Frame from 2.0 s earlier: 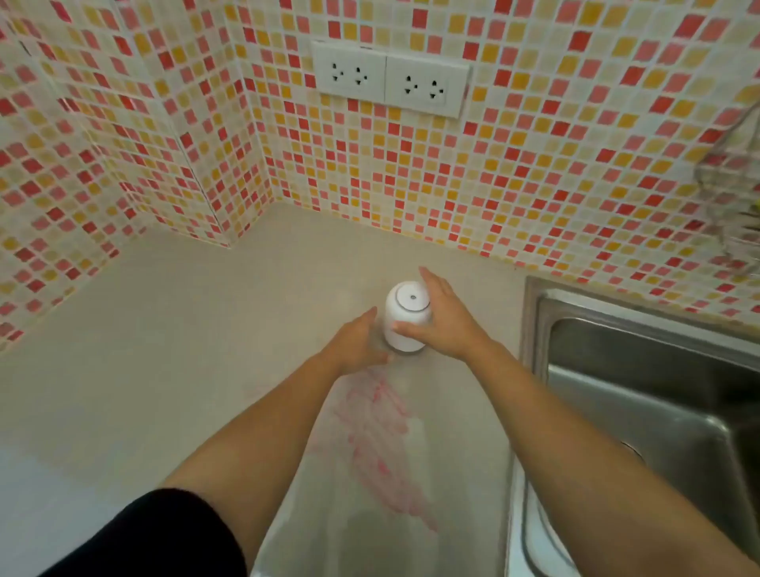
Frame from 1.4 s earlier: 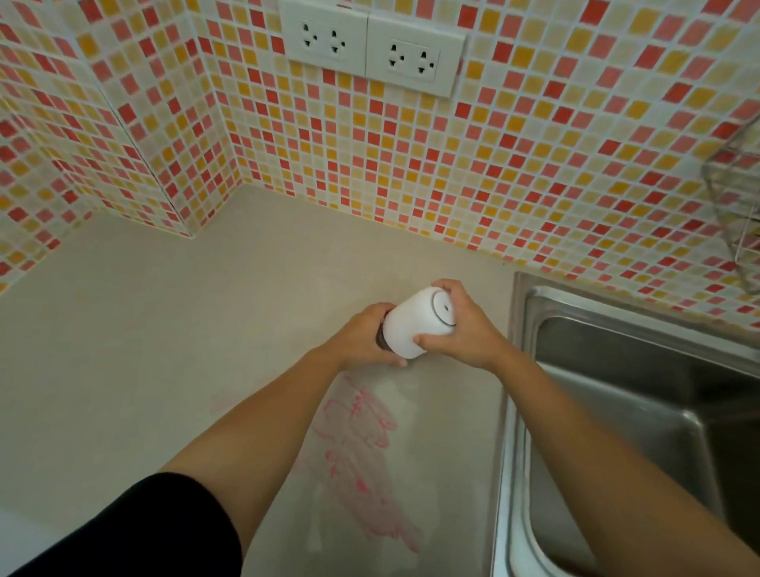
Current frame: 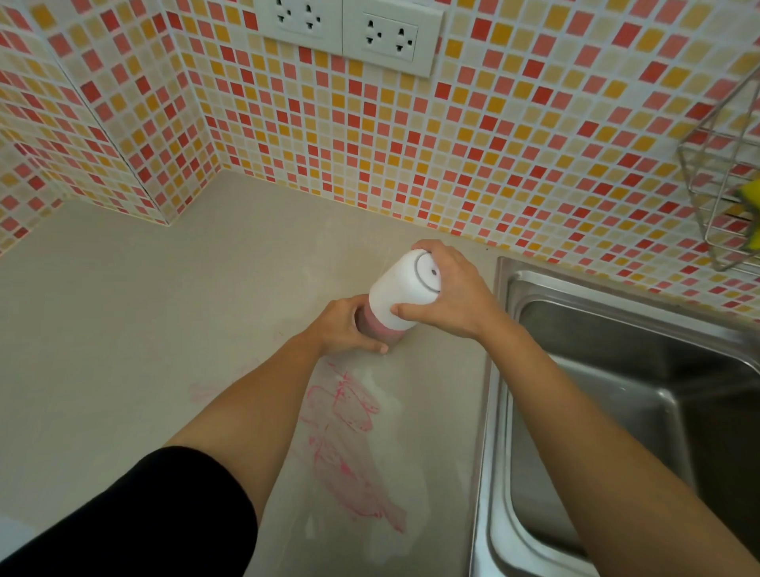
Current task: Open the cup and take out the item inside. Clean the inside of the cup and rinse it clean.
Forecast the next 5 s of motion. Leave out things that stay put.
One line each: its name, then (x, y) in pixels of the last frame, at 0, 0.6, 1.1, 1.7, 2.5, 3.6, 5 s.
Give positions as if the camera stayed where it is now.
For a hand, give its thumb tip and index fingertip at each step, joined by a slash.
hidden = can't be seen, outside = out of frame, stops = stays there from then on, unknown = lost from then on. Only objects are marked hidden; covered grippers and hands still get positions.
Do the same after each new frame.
white cup-shaped cover: (404, 289) (472, 324) (445, 320) stops
clear cup: (376, 324) (384, 311) (381, 315) (430, 401) (702, 425) outside outside
pink-stained white stick: hidden (493, 308) (446, 316) stops
left hand: (388, 351)/(385, 302) (382, 350)/(380, 303) (389, 354)/(382, 292) (449, 446)/(440, 374) (668, 417)/(724, 393) outside outside
right hand: (394, 307)/(414, 247) (438, 339)/(474, 314) (416, 362)/(459, 314) (504, 400)/(518, 372) outside outside outside

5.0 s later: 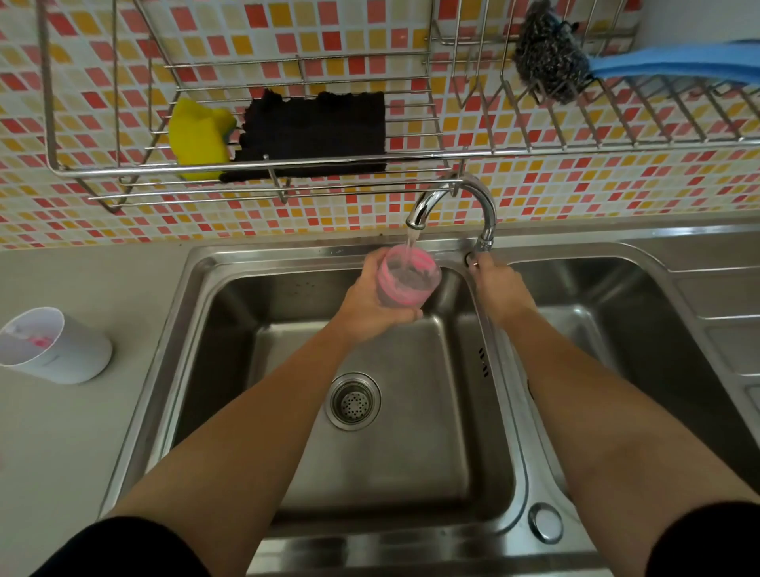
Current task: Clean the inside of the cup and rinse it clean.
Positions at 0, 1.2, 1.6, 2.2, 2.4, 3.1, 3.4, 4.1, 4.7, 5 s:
clear cup: (406, 277) (231, 310) (173, 314) (251, 340) (271, 353) (316, 371) (317, 366) (344, 364) (350, 374) (343, 377)
yellow and green sponge: (199, 138) (202, 138) (166, 97) (273, 354) (307, 376) (344, 369) (340, 367) (361, 345) (375, 377) (354, 398)
left hand: (419, 318)/(399, 257) (243, 372)/(229, 299) (189, 374)/(174, 299) (265, 400)/(240, 328) (289, 408)/(254, 336) (320, 416)/(309, 338) (329, 411)/(307, 335) (344, 411)/(328, 323) (346, 424)/(341, 327) (344, 418)/(337, 337)
right hand: (474, 266)/(477, 263) (157, 117)/(182, 83) (161, 121)/(153, 80) (297, 375)/(255, 351) (327, 389)/(286, 382) (369, 389)/(343, 388) (362, 391)/(343, 394) (388, 380)/(365, 383) (408, 408)/(375, 408) (376, 416)/(337, 414)

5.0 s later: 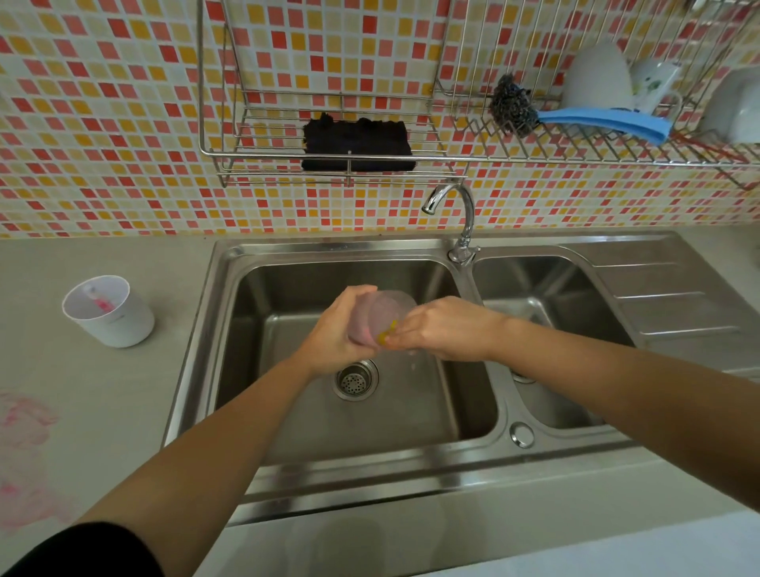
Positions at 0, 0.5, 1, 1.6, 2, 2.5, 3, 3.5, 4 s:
clear cup: (380, 319) (385, 317) (387, 322) (388, 315) (390, 322) (389, 318) (391, 332) (386, 317) (390, 321)
yellow and green sponge: (389, 333) (391, 333) (403, 313) (398, 320) (402, 328) (402, 316) (409, 325) (398, 342) (410, 333)
left hand: (381, 350)/(375, 289) (382, 346)/(372, 287) (387, 357)/(384, 284) (387, 346)/(371, 285) (395, 361)/(383, 281) (391, 352)/(371, 290) (395, 370)/(393, 291) (389, 352)/(365, 293) (397, 358)/(376, 291)
right hand: (411, 338)/(381, 340) (414, 336)/(386, 331) (429, 338)/(409, 338) (427, 347)/(399, 340) (433, 345)/(407, 343) (426, 343)/(401, 338) (440, 346)/(420, 347) (420, 358)/(394, 345) (431, 338)/(407, 340)

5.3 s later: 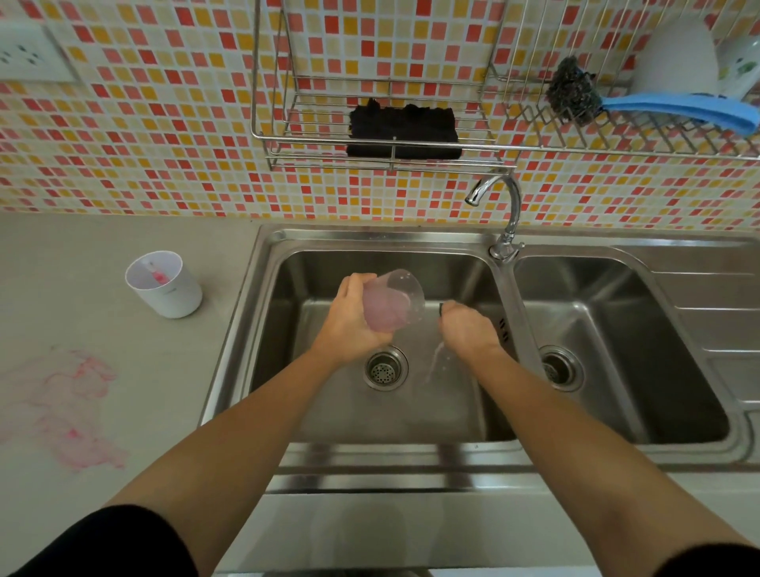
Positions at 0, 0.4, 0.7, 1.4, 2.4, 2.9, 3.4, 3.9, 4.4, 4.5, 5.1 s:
clear cup: (392, 301) (330, 259) (266, 248) (300, 251) (400, 305) (427, 282) (448, 251) (460, 276) (460, 273) (456, 277) (455, 271)
yellow and green sponge: (443, 310) (457, 193) (336, 85) (316, 134) stops
left hand: (397, 333)/(375, 277) (364, 295)/(324, 243) (314, 288)/(270, 236) (345, 297)/(306, 242) (365, 318)/(405, 286) (412, 312)/(417, 262) (464, 279)/(429, 246) (467, 300)/(449, 262) (465, 297)/(446, 263) (464, 299)/(447, 264) (459, 296)/(447, 258)
right hand: (451, 311)/(450, 312) (464, 150)/(456, 139) (327, 60)/(343, 33) (380, 59)/(391, 37) (512, 351)/(526, 327) (512, 337)/(524, 325) (491, 297)/(488, 252) (494, 315)/(509, 286) (497, 311)/(507, 287) (498, 308)/(507, 288) (499, 279)/(484, 252)

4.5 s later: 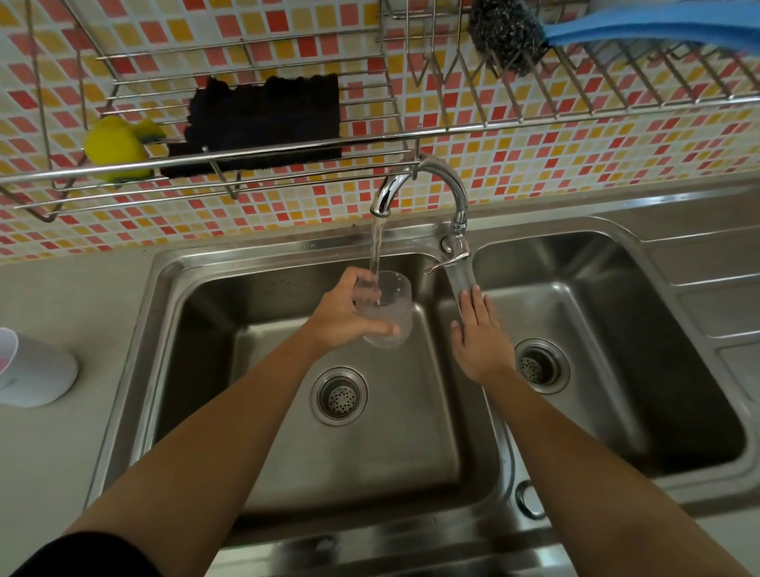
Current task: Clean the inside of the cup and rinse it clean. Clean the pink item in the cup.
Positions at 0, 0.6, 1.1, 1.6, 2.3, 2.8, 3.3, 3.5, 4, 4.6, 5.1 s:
white cup-shaped cover: (30, 369) (30, 369) (30, 369) (30, 369) (30, 369) (30, 369) (30, 369) (30, 369) (25, 366) (10, 365) (10, 365)
clear cup: (384, 308) (377, 304) (367, 308) (329, 328) (221, 398) outside outside stops
chrome faucet handle: (451, 261) (448, 250) (461, 243) stops
left hand: (401, 331)/(379, 283) (392, 331)/(374, 278) (375, 337)/(362, 281) (321, 359)/(352, 306) (224, 437)/(199, 372) outside outside outside outside outside outside
right hand: (456, 320)/(466, 290) (454, 283)/(431, 251) (462, 247)/(465, 246) (464, 327)/(475, 295) (362, 363)/(380, 331) (85, 423)/(114, 378) (73, 420)/(114, 369) (31, 407)/(90, 344) outside/(51, 352) (31, 411)/(89, 334) outside

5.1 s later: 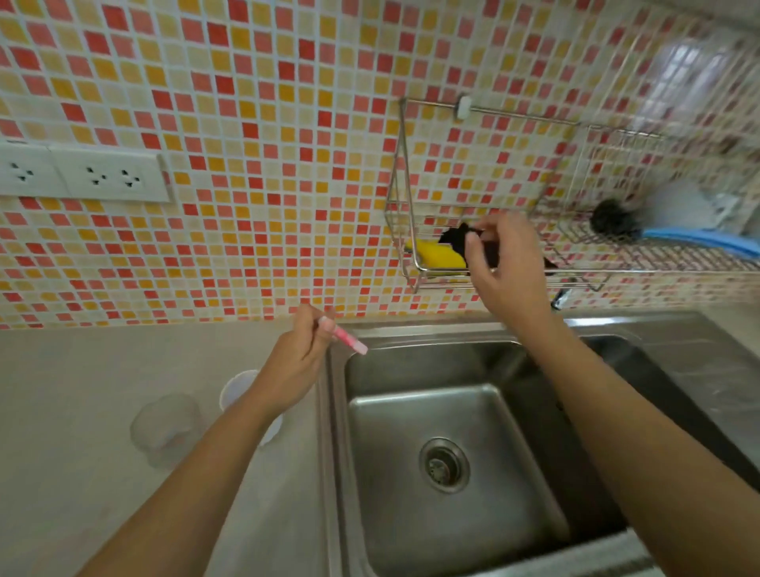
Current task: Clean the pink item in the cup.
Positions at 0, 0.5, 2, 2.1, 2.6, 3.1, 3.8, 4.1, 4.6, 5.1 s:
pink-stained white stick: (343, 335) (404, 347) (491, 377) (499, 372) (508, 371) (525, 378) (530, 365) (528, 359) (527, 343) (530, 343)
yellow and green sponge: (436, 255) (432, 229) (522, 367) (529, 359) (523, 359) (531, 362) (542, 352) (535, 363) (541, 350) (543, 344)
chrome faucet handle: (543, 335) (543, 335) (543, 335) (543, 335) (543, 335) (543, 335) (552, 340) (549, 338) (577, 337) (577, 337)
left hand: (336, 319)/(336, 324) (384, 334)/(390, 339) (486, 381)/(496, 383) (489, 380)/(497, 381) (502, 377)/(509, 380) (520, 393)/(515, 392) (524, 385)/(523, 380) (523, 377)/(521, 374) (524, 348)/(525, 353) (523, 348)/(529, 350)
right hand: (465, 234)/(469, 225) (437, 241)/(440, 238) (504, 388)/(505, 374) (505, 386)/(507, 375) (513, 378)/(509, 349) (528, 383)/(526, 342) (550, 356)/(541, 347) (544, 368)/(534, 363) (544, 359)/(539, 337) (543, 359)/(547, 335)

